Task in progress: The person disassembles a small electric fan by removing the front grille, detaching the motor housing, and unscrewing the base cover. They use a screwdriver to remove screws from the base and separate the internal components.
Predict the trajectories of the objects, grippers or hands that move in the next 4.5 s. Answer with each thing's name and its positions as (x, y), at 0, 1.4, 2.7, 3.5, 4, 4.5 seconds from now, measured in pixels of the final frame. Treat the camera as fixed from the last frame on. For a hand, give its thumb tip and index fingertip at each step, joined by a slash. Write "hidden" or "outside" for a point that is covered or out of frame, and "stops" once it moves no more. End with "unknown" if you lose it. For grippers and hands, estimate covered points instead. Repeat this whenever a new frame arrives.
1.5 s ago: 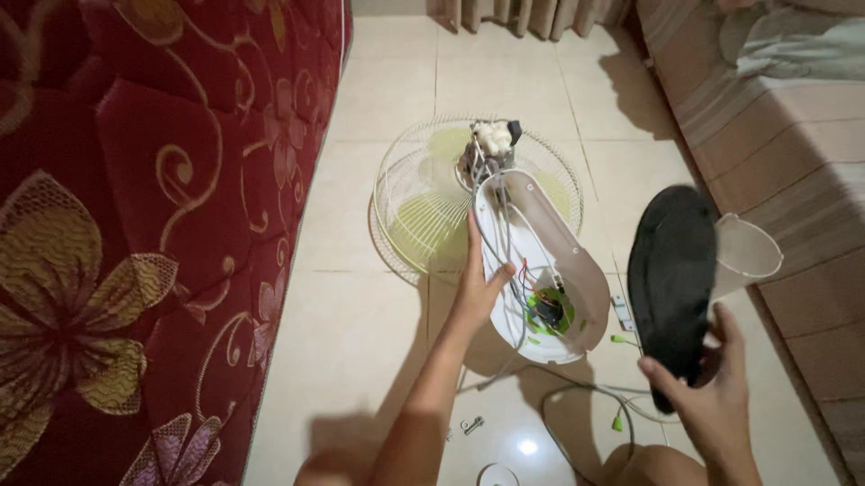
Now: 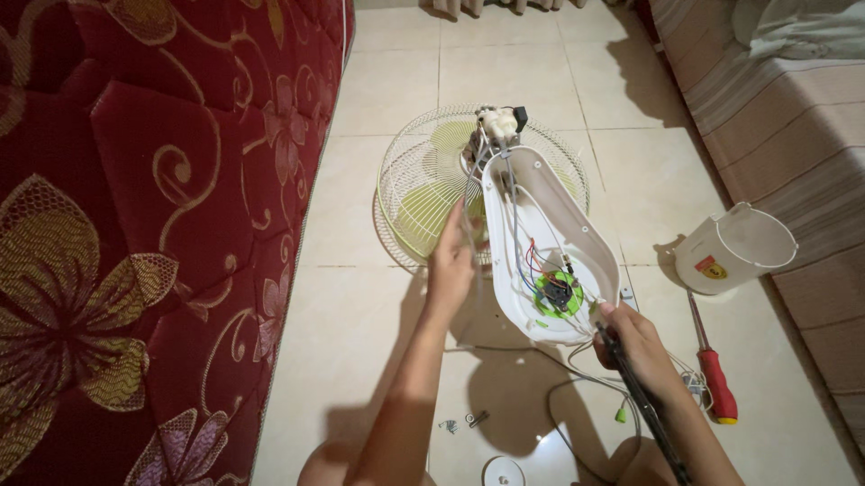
black plastic base cover: (641, 398) (564, 433) (599, 407) (541, 259) (536, 237) (538, 246)
electric fan with white base housing: (520, 216) (517, 207) (511, 208) (475, 168) (488, 191) (498, 200)
left hand: (465, 249)/(454, 203) (492, 240)/(481, 209) (475, 242)/(476, 210) (525, 258)/(492, 217) stops
right hand: (608, 306)/(602, 326) (589, 341)/(591, 336) (609, 306)/(617, 285) (453, 214)/(438, 199) (578, 225)/(585, 199) (597, 242)/(590, 223)

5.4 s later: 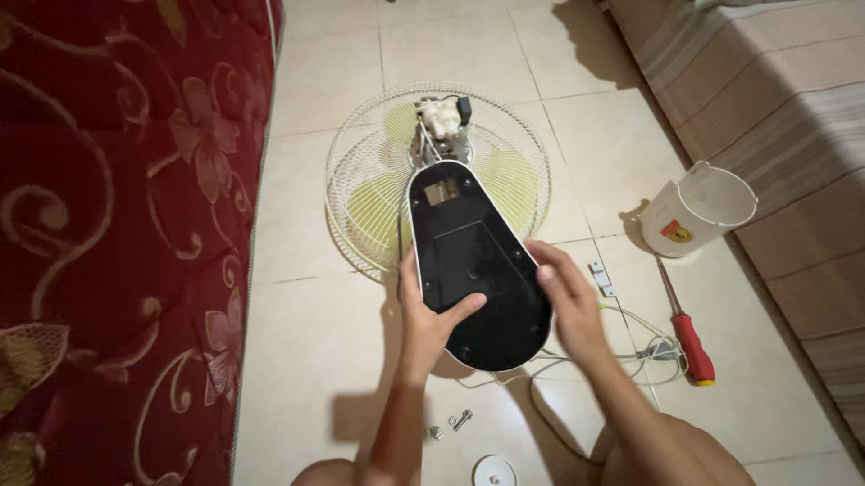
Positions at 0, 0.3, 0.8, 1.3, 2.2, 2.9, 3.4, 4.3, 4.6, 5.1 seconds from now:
black plastic base cover: (477, 267) (480, 267) (491, 265) (492, 279) (496, 285) (500, 281) (497, 278) (494, 280) (500, 282) (501, 283)
electric fan with white base housing: (446, 196) (441, 196) (438, 194) (416, 198) stops
small metal bracket: (601, 279) (601, 279) (600, 197) (422, 218) (440, 227) (460, 218) (456, 215) (451, 218) stops
left hand: (484, 296)/(424, 240) (480, 294)/(426, 241) (471, 285)/(429, 239) (491, 293)/(429, 236) (506, 321)/(436, 229) stops
right hand: (546, 273)/(533, 252) (604, 273)/(613, 261) (614, 206)/(605, 208) (473, 217)/(446, 199) (505, 221)/(474, 201) (492, 193)/(477, 195) (487, 202)/(482, 186) (488, 204)/(500, 178) (498, 200)/(485, 195) (487, 205)/(478, 194)

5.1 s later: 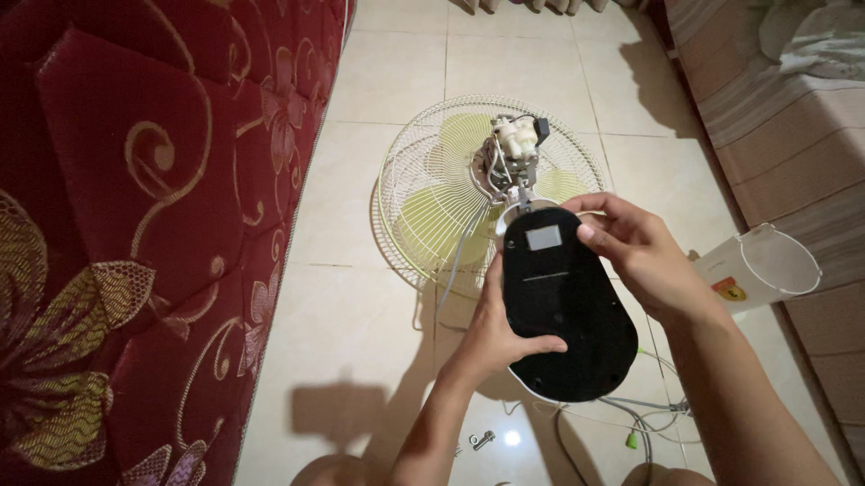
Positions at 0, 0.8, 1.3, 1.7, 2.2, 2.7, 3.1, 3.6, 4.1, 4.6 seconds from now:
small metal bracket: (545, 238) (591, 225) (592, 181) (595, 190) (543, 206) (555, 238) (548, 236) (551, 239) stops
left hand: (566, 347)/(500, 242) (563, 352)/(502, 258) (562, 353)/(502, 262) (562, 353)/(501, 262) (561, 353)/(499, 259) (560, 351)/(497, 255) (561, 349)/(496, 253) (562, 350)/(499, 250) (564, 349)/(505, 243) (563, 351)/(509, 243)
right hand: (578, 225)/(565, 212) (593, 219)/(575, 214) (636, 177)/(638, 160) (623, 190)/(624, 167) (562, 198)/(552, 197) (579, 207)/(549, 201) (574, 197)/(547, 180) (596, 223)/(571, 184) (598, 222)/(586, 189) (589, 205)/(580, 199)

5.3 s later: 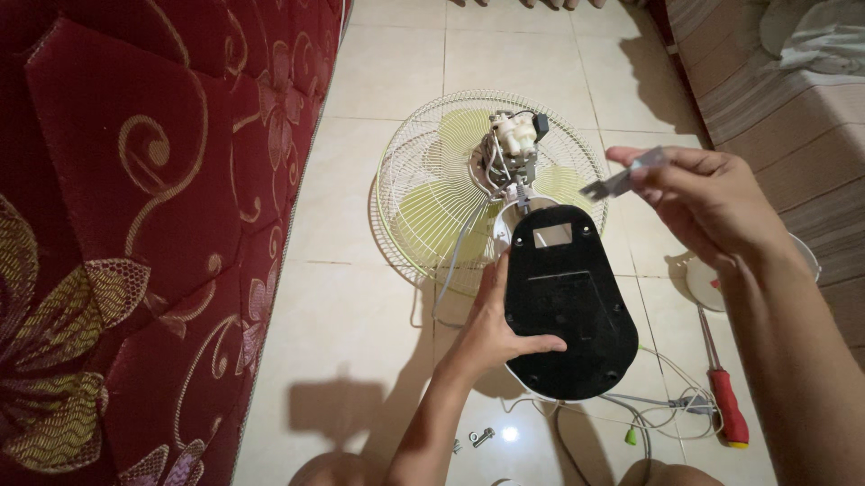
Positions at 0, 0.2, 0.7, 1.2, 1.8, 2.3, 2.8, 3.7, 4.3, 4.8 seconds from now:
black plastic base cover: (569, 304) (569, 304) (569, 302) (566, 299) (564, 298) (559, 298) (562, 296) (555, 281) (558, 274) (558, 270)
electric fan with white base housing: (495, 207) (495, 207) (494, 207) (490, 207) (490, 208) (490, 207) (490, 207) (507, 203) (513, 199) (505, 198)
small metal bracket: (623, 177) (635, 154) (579, 221) (544, 229) (538, 229) (536, 227) (536, 224) (530, 206) (540, 199) (538, 198)
left hand: (565, 349)/(506, 241) (564, 350)/(509, 241) (565, 348)/(507, 239) (564, 345)/(495, 233) (568, 341)/(479, 239) (569, 341)/(489, 237) (566, 333)/(489, 236) (551, 318)/(528, 270) (558, 326)/(526, 267) (557, 324)/(523, 264)
right hand: (641, 174)/(634, 167) (657, 150)/(641, 145) (595, 220)/(578, 199) (591, 211)/(570, 190) (575, 219)/(594, 194) (572, 213)/(566, 197) (568, 213)/(562, 200) (613, 332)/(609, 305) (544, 445)/(538, 434) (475, 437)/(466, 424)

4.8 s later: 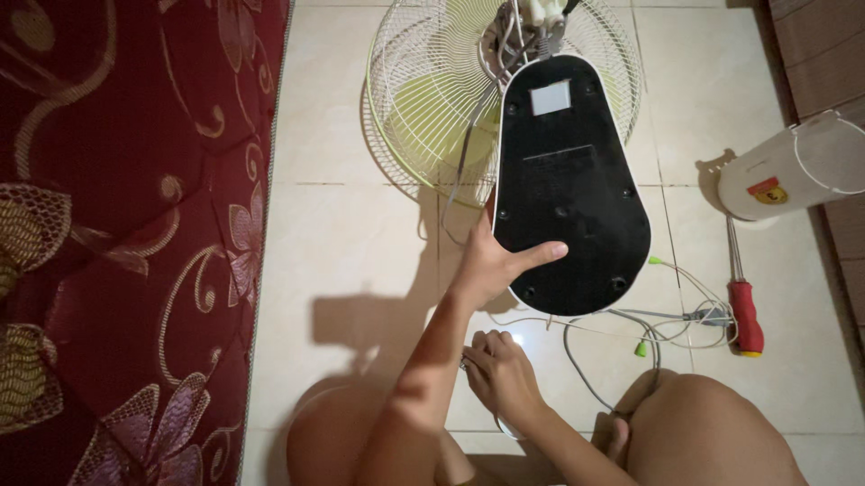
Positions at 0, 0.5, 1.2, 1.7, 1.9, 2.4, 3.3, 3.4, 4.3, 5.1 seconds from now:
black plastic base cover: (569, 189) (564, 195) (569, 193) (570, 201) stops
small silver screw: hidden (494, 353) (610, 340) (633, 247) (619, 154) (591, 103) (583, 102) (582, 99) (584, 100) (587, 106)
right hand: (470, 364)/(463, 352) (509, 367)/(507, 352) (605, 357)/(679, 342) (628, 263)/(697, 244) (621, 173)/(684, 137) (595, 110)/(620, 80) (601, 103)/(583, 91) (603, 103)/(583, 91) (590, 100)/(592, 91) (723, 107)/(704, 107)

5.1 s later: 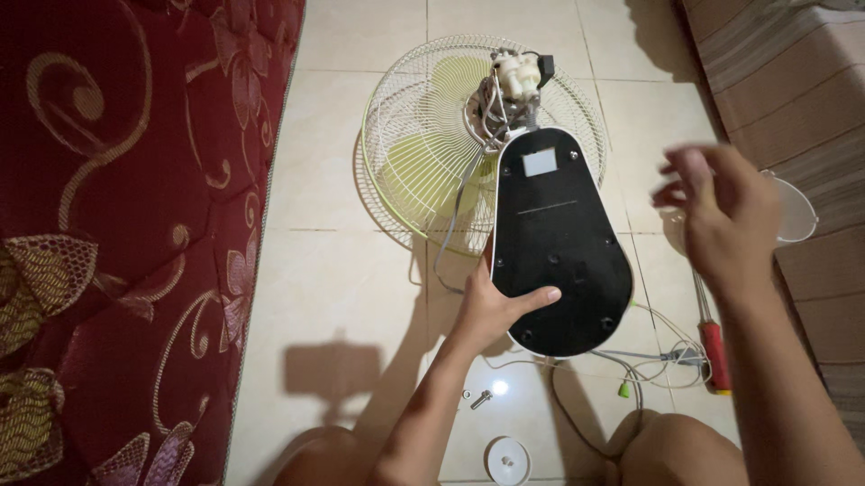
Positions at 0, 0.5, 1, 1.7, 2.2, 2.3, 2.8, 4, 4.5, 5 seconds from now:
black plastic base cover: (558, 246) (551, 243) (546, 244) (558, 248) (556, 255) (555, 256) (560, 263) stops
electric fan with white base housing: (492, 159) (504, 156) (500, 157) (507, 173) (499, 185) (496, 186) (484, 192) stops
red-handled screwdriver: (710, 331) (711, 333) (710, 332) (754, 352) outside outside outside (811, 359) stops
left hand: (558, 291)/(521, 227) (552, 292)/(524, 238) (548, 292)/(522, 237) (559, 294)/(528, 232) (559, 300)/(522, 233) (560, 300)/(519, 232) (562, 309)/(516, 233) (565, 316)/(515, 234) stops
right hand: (686, 159)/(670, 159) (721, 351)/(726, 335) (706, 349)/(725, 342) (763, 399)/(787, 359) outside outside (771, 336)/outside (742, 330)/(845, 308) (751, 333)/(851, 312) (744, 332)/(843, 310)

